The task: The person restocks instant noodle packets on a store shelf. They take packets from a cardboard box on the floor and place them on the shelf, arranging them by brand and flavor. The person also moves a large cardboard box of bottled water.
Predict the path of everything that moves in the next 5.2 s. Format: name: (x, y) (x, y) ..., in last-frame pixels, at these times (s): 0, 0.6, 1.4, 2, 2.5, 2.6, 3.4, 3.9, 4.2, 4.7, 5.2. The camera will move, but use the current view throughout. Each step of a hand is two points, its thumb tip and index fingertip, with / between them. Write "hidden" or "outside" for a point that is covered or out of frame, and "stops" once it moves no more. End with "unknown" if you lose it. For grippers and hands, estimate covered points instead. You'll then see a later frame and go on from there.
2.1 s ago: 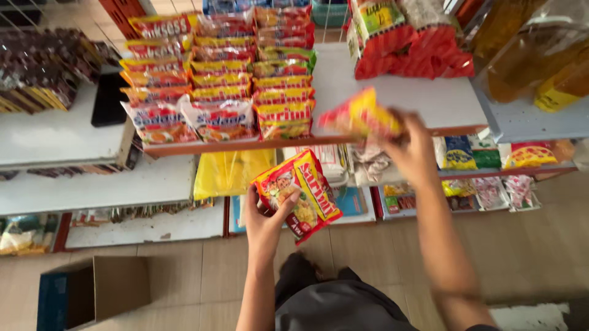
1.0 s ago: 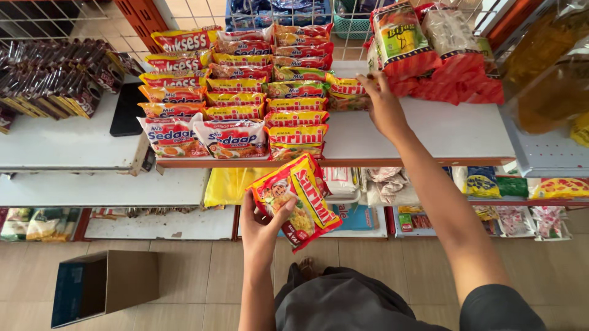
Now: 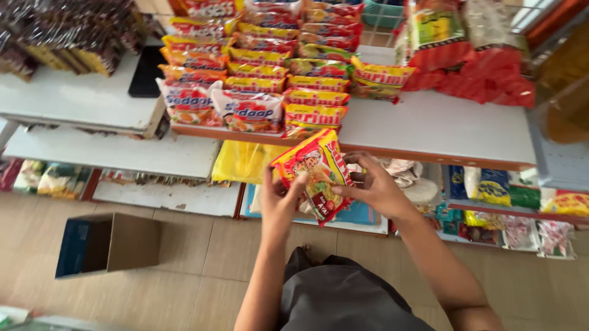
yellow-red Sarimi noodle packet: (315, 175) (377, 101) (373, 93) (380, 91) (380, 91) (380, 91) (380, 91) (380, 91) (380, 91) (380, 91) hidden
yellow-red Sarimi noodle packet: hidden (302, 179) (319, 179) (332, 181) (369, 178) (393, 151) (379, 108) (379, 106) (379, 106) (349, 128) hidden
left hand: (303, 176)/(288, 162) (280, 178)/(275, 170) (299, 183)/(294, 171) (314, 184)/(311, 171) (350, 172)/(352, 152) (342, 166)/(335, 138) (318, 168)/(318, 153) (329, 172)/(334, 160) (326, 174)/(329, 163) (249, 206)/(233, 181) outside
right hand: (335, 190)/(338, 160) (384, 114)/(391, 88) (381, 106)/(380, 79) (350, 185)/(367, 145) (377, 193)/(381, 163) (398, 165)/(412, 146) (385, 117)/(393, 90) (388, 111)/(401, 80) (385, 117)/(410, 89) (256, 204)/(250, 167) outside

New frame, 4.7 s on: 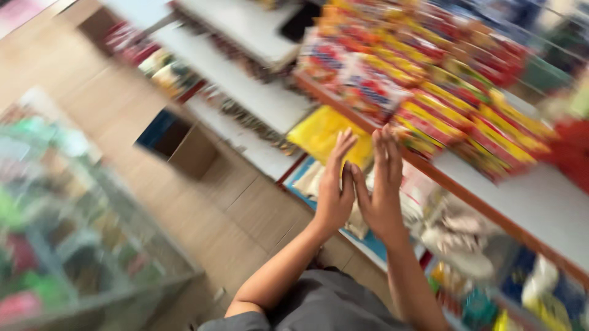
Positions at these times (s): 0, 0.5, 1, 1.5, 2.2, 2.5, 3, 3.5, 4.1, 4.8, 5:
white Mie Sedaap noodle packet: hidden outside outside outside outside outside outside outside (32, 196) (174, 191) (239, 212)
white Mie Sedaap noodle packet: hidden hidden hidden outside outside outside hidden outside outside (175, 194) (252, 226)
left hand: (349, 168)/(353, 139) (170, 229)/(129, 212) outside outside outside outside outside outside (39, 192)/(45, 177) (180, 196)/(189, 175) (242, 215)/(251, 195)
right hand: (357, 169)/(378, 135) (176, 226)/(161, 198) (2, 309)/outside outside outside outside outside outside (57, 218)/(38, 191) (200, 220)/(250, 190) (270, 240)/(317, 212)

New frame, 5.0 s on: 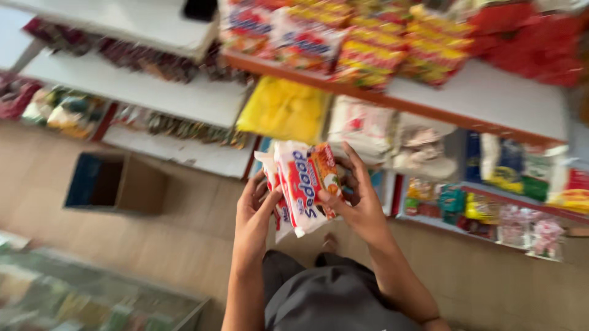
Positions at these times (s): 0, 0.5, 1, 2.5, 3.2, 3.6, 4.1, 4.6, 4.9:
white Mie Sedaap noodle packet: (274, 188) (399, 165) (398, 137) (381, 174) (429, 176) (521, 76) (503, 39) (537, 40) (476, 67)
white Mie Sedaap noodle packet: (308, 185) (442, 148) (463, 133) (444, 57) (517, 33) stops
left hand: (278, 189)/(272, 168) (387, 161)/(374, 146) (413, 159)/(369, 132) (366, 177)/(340, 155) (423, 183)/(411, 141) (436, 141)/(420, 111) (447, 155)/(438, 134) (427, 146)/(422, 127) (402, 107)/(398, 76)
right hand: (322, 194)/(346, 146) (458, 150)/(463, 141) (439, 151)/(445, 136) (438, 71)/(460, 55) (424, 184)/(414, 147) (527, 92)/(537, 75) (507, 47)/(520, 39) (536, 55)/(553, 45) (481, 81)/(493, 62)

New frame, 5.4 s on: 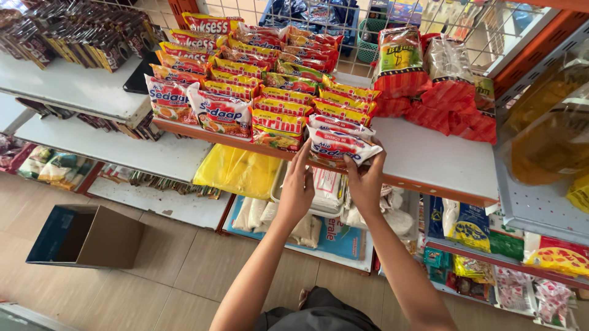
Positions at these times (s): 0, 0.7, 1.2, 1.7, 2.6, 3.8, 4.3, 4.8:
white Mie Sedaap noodle packet: (341, 148) (344, 135) (339, 142) (339, 135) stops
left hand: (308, 175)/(307, 141) (313, 162)/(312, 123) (313, 166)/(309, 129) (316, 166)/(308, 128) (303, 193)/(297, 161) unknown
right hand: (347, 157)/(370, 138) (349, 139)/(369, 124) (348, 143)/(372, 126) (344, 142)/(365, 130) (348, 169)/(370, 156) outside outside outside

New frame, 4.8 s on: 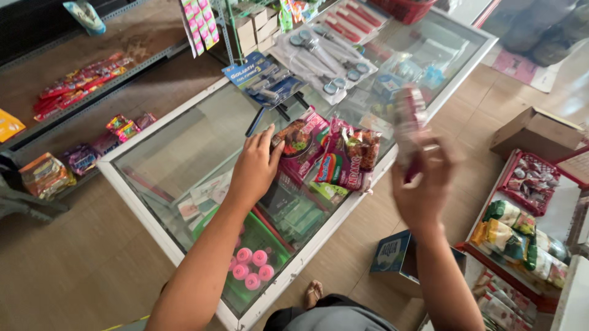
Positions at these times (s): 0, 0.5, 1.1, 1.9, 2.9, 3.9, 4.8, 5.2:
purple Indomie Rendang noodle packet: (410, 131) (359, 145) (355, 154) (478, 274) outside hidden hidden hidden
purple Indomie Rendang noodle packet: (348, 154) (348, 154) (387, 202) (446, 271) outside outside outside outside
purple Indomie Rendang noodle packet: (301, 143) (302, 153) (301, 151) (405, 202) outside outside outside outside
left hand: (283, 145)/(272, 126) (287, 141)/(280, 145) (297, 153)/(290, 131) (403, 210)/(399, 183) outside outside outside outside
right hand: (395, 159)/(411, 138) (400, 155)/(409, 139) (361, 167)/(377, 150) (496, 293)/(495, 270) outside unknown

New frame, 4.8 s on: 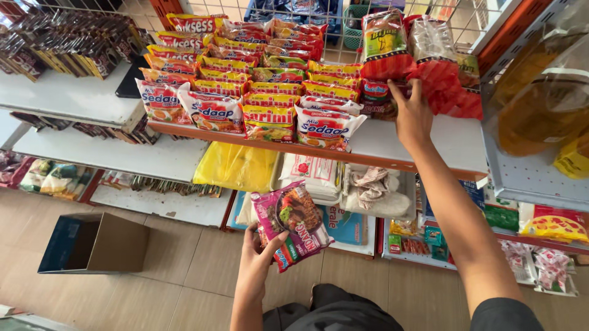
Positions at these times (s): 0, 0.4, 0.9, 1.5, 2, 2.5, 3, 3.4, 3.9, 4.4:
purple Indomie Rendang noodle packet: (379, 98) (392, 99) stops
purple Indomie Rendang noodle packet: (291, 223) (289, 217) (306, 216) (400, 153) (401, 114) (396, 120) stops
purple Indomie Rendang noodle packet: (260, 237) (263, 227) (274, 215) (301, 216) (312, 218) (319, 221) (314, 222) (315, 218) (323, 208) (409, 137)
left hand: (281, 235)/(267, 221) (287, 232)/(268, 214) (287, 220)/(273, 204) (292, 217)/(284, 209) (307, 223)/(292, 207) (314, 226)/(302, 210) (310, 229)/(295, 212) (312, 223)/(296, 203) (318, 221)/(298, 194) (340, 232)/(323, 200)
right hand: (404, 110)/(390, 81) (334, 180)/(335, 153) (325, 214)/(323, 196) (401, 164)/(407, 143) (387, 124)/(402, 114) (393, 128)/(409, 120) (396, 125)/(422, 112) (339, 230)/(337, 185) (348, 224)/(353, 174) (414, 150)/(427, 126)

